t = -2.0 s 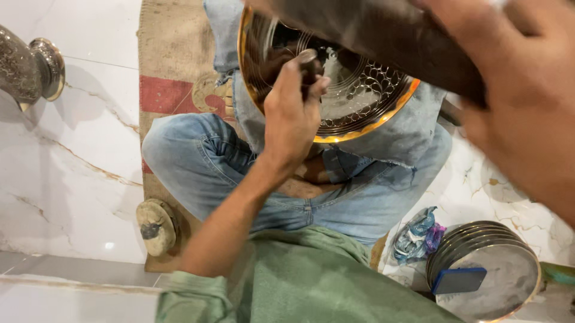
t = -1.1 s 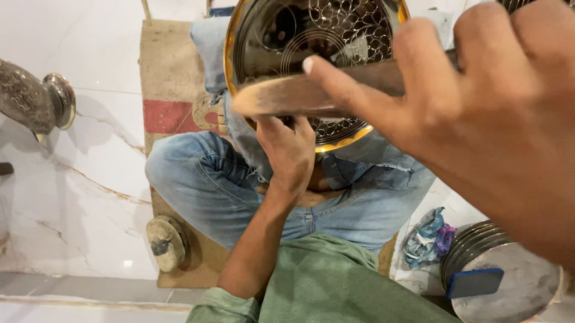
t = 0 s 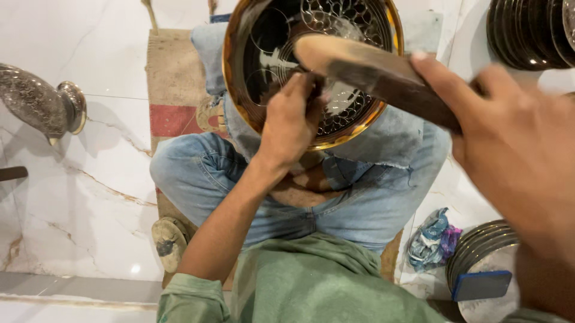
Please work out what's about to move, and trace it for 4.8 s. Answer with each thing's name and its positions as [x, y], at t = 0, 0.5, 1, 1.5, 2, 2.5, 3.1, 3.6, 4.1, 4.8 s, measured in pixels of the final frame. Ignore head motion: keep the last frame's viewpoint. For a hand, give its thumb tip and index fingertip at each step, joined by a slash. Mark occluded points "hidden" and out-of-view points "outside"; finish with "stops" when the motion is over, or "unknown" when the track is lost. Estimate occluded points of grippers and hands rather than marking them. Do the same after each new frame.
wooden mallet stick: [404, 88] [383, 93] [502, 116] [501, 38] [481, 65] [426, 101] [422, 140] [461, 140] [435, 140] [440, 90]
small metal chisel: [314, 90] [242, 79] [305, 79] [322, 78] [338, 83] [345, 96] [356, 110] [368, 76] [374, 92] [335, 71]
left hand: [319, 88]/[312, 77] [261, 67]/[249, 65] [322, 91]/[310, 62] [334, 94]/[325, 60] [343, 103]/[344, 66] [347, 113]/[355, 76] [350, 124]/[369, 95] [354, 96]/[379, 57] [353, 95]/[384, 84] [336, 87]/[344, 54]
right hand: [453, 131]/[442, 62] [360, 132]/[401, 95] [423, 118]/[504, 72] [454, 82]/[465, 44] [464, 106]/[472, 60] [443, 123]/[465, 80] [421, 169]/[459, 138] [418, 183]/[477, 153] [425, 171]/[474, 141] [462, 133]/[477, 64]

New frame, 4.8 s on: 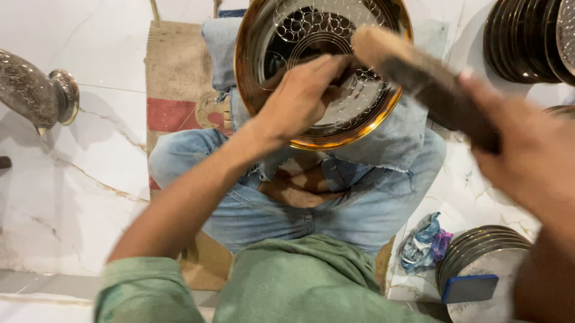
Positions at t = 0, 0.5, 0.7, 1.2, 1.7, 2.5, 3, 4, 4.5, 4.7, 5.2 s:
wooden mallet stick: [445, 97] [403, 57] [492, 86] [440, 127] [459, 157] [390, 87] [500, 101] [457, 158] [445, 79] [404, 86] [475, 102]
small metal chisel: [344, 74] [305, 82] [353, 72] [372, 91] [374, 105] [308, 97] [346, 77] [369, 105] [310, 89] [309, 86] [356, 88]
left hand: [344, 89]/[354, 56] [331, 83]/[320, 65] [346, 90]/[360, 54] [361, 105]/[385, 80] [354, 109]/[385, 94] [324, 92]/[311, 79] [347, 95]/[354, 59] [352, 114]/[377, 97] [324, 100]/[313, 78] [329, 97]/[320, 73] [350, 108]/[366, 76]
right hand: [464, 140]/[482, 74] [406, 120]/[409, 52] [410, 121]/[441, 95] [427, 155]/[476, 115] [410, 172]/[454, 138] [447, 118]/[404, 67] [463, 105]/[482, 96] [416, 179]/[450, 145] [438, 120]/[410, 64] [419, 104]/[418, 66] [461, 123]/[483, 97]

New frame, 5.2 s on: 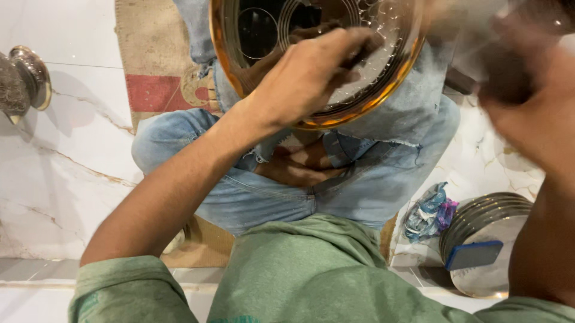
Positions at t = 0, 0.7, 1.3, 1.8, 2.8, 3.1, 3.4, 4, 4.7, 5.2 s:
wooden mallet stick: [499, 63] [424, 152] [447, 54] [516, 55] [421, 165] [450, 154] [483, 82] [335, 67] [516, 94] [479, 11]
small metal chisel: [359, 52] [378, 100] [325, 58] [338, 56] [371, 118] [370, 105] [342, 69] [252, 100] [291, 58] [305, 59]
left hand: [352, 77]/[372, 37] [352, 110]/[390, 97] [324, 77]/[329, 40] [342, 79]/[344, 40] [352, 121]/[383, 117] [351, 110]/[387, 97] [322, 85]/[350, 52] [274, 83]/[254, 75] [314, 68]/[294, 32] [316, 75]/[305, 38]
right hand: [480, 89]/[508, 56] [393, 171]/[430, 150] [462, 91]/[469, 15] [436, 73]/[463, 50] [398, 175]/[424, 174] [399, 176]/[440, 147] [449, 127]/[479, 67] [409, 90]/[359, 7] [434, 104]/[533, 68] [437, 53]/[474, 16]

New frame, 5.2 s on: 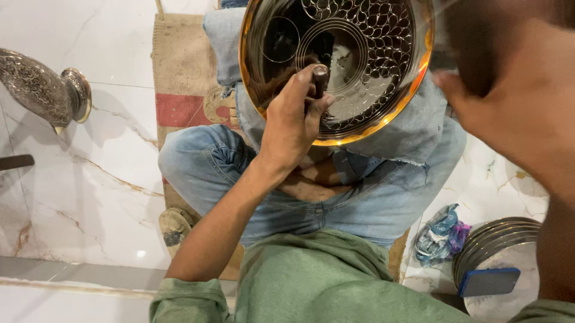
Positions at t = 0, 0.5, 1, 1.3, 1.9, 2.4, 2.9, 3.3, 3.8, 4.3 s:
wooden mallet stick: [476, 45] [502, 113] [472, 139] [439, 88] [353, 64] [431, 107] [447, 160] [467, 117] [379, 31] [423, 109]
small metal chisel: [318, 83] [362, 97] [343, 80] [346, 85] [298, 103] [347, 98] [358, 88] [349, 92] [295, 96] [331, 92]
left hand: [329, 97]/[319, 65] [350, 115]/[377, 85] [348, 103]/[356, 58] [328, 105]/[348, 62] [314, 103]/[296, 87] [337, 111]/[360, 82] [348, 112]/[370, 77] [337, 113]/[352, 78] [313, 103]/[301, 78] [327, 110]/[335, 76]
right hand: [439, 80]/[472, 49] [439, 149]/[491, 105] [430, 166]/[483, 142] [444, 117]/[482, 76] [398, 73]/[358, 19] [444, 130]/[483, 77] [408, 182]/[459, 153] [444, 137]/[484, 97] [436, 89]/[386, 43] [429, 129]/[446, 59]

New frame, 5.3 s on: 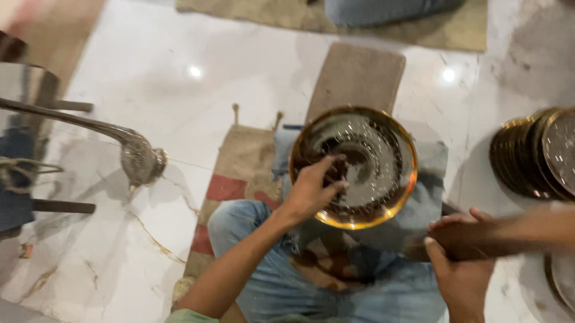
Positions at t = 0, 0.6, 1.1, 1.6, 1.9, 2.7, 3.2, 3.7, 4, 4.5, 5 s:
wooden mallet stick: [508, 238] [448, 240] [414, 187] [365, 160] [384, 161] [454, 254] [481, 220] [400, 161] [399, 181] [472, 215] [360, 162]
small metal chisel: [334, 170] [364, 193] [343, 188] [329, 189] [332, 190] [382, 213] [358, 189] [336, 188] [348, 190] [297, 187] [298, 184]
left hand: [347, 185]/[341, 158] [360, 208]/[371, 180] [344, 201]/[346, 179] [342, 197]/[332, 183] [345, 197]/[337, 184] [369, 222]/[388, 209] [358, 204]/[362, 177] [348, 200]/[340, 182] [350, 201]/[348, 185] [312, 188]/[297, 177] [309, 183]/[301, 173]
right hand: [428, 239]/[472, 212] [428, 267]/[471, 231] [444, 219]/[421, 168] [421, 193]/[380, 150] [425, 188]/[396, 151] [434, 265]/[478, 247] [439, 245]/[499, 216] [423, 191]/[411, 152] [445, 227]/[417, 174] [433, 216]/[460, 201] [383, 174]/[348, 122]

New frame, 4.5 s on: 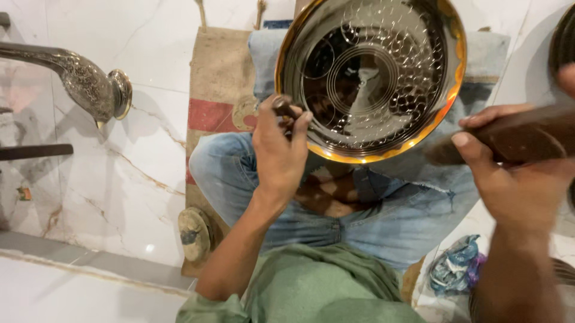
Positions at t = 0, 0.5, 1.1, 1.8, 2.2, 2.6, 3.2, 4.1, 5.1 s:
wooden mallet stick: [526, 136] [375, 74] [374, 47] [437, 90] [455, 183] [508, 140] [380, 94] [369, 92] [491, 146]
small metal chisel: [287, 112] [288, 108] [287, 110] [335, 98] [372, 132] [332, 96] [299, 122] [295, 142] [371, 126]
left hand: [307, 112]/[285, 99] [303, 106]/[290, 93] [310, 113]/[293, 106] [339, 117]/[340, 88] [349, 135]/[380, 118] [337, 115]/[336, 79] [316, 119]/[302, 104] [308, 131]/[291, 121] [361, 139]/[383, 124]
right hand: [468, 140]/[511, 117] [409, 90]/[358, 1] [417, 97]/[404, 30] [458, 133]/[453, 78] [428, 204]/[463, 172] [463, 153]/[499, 130] [436, 113]/[375, 63] [369, 94]/[292, 51] [448, 182]/[480, 145]

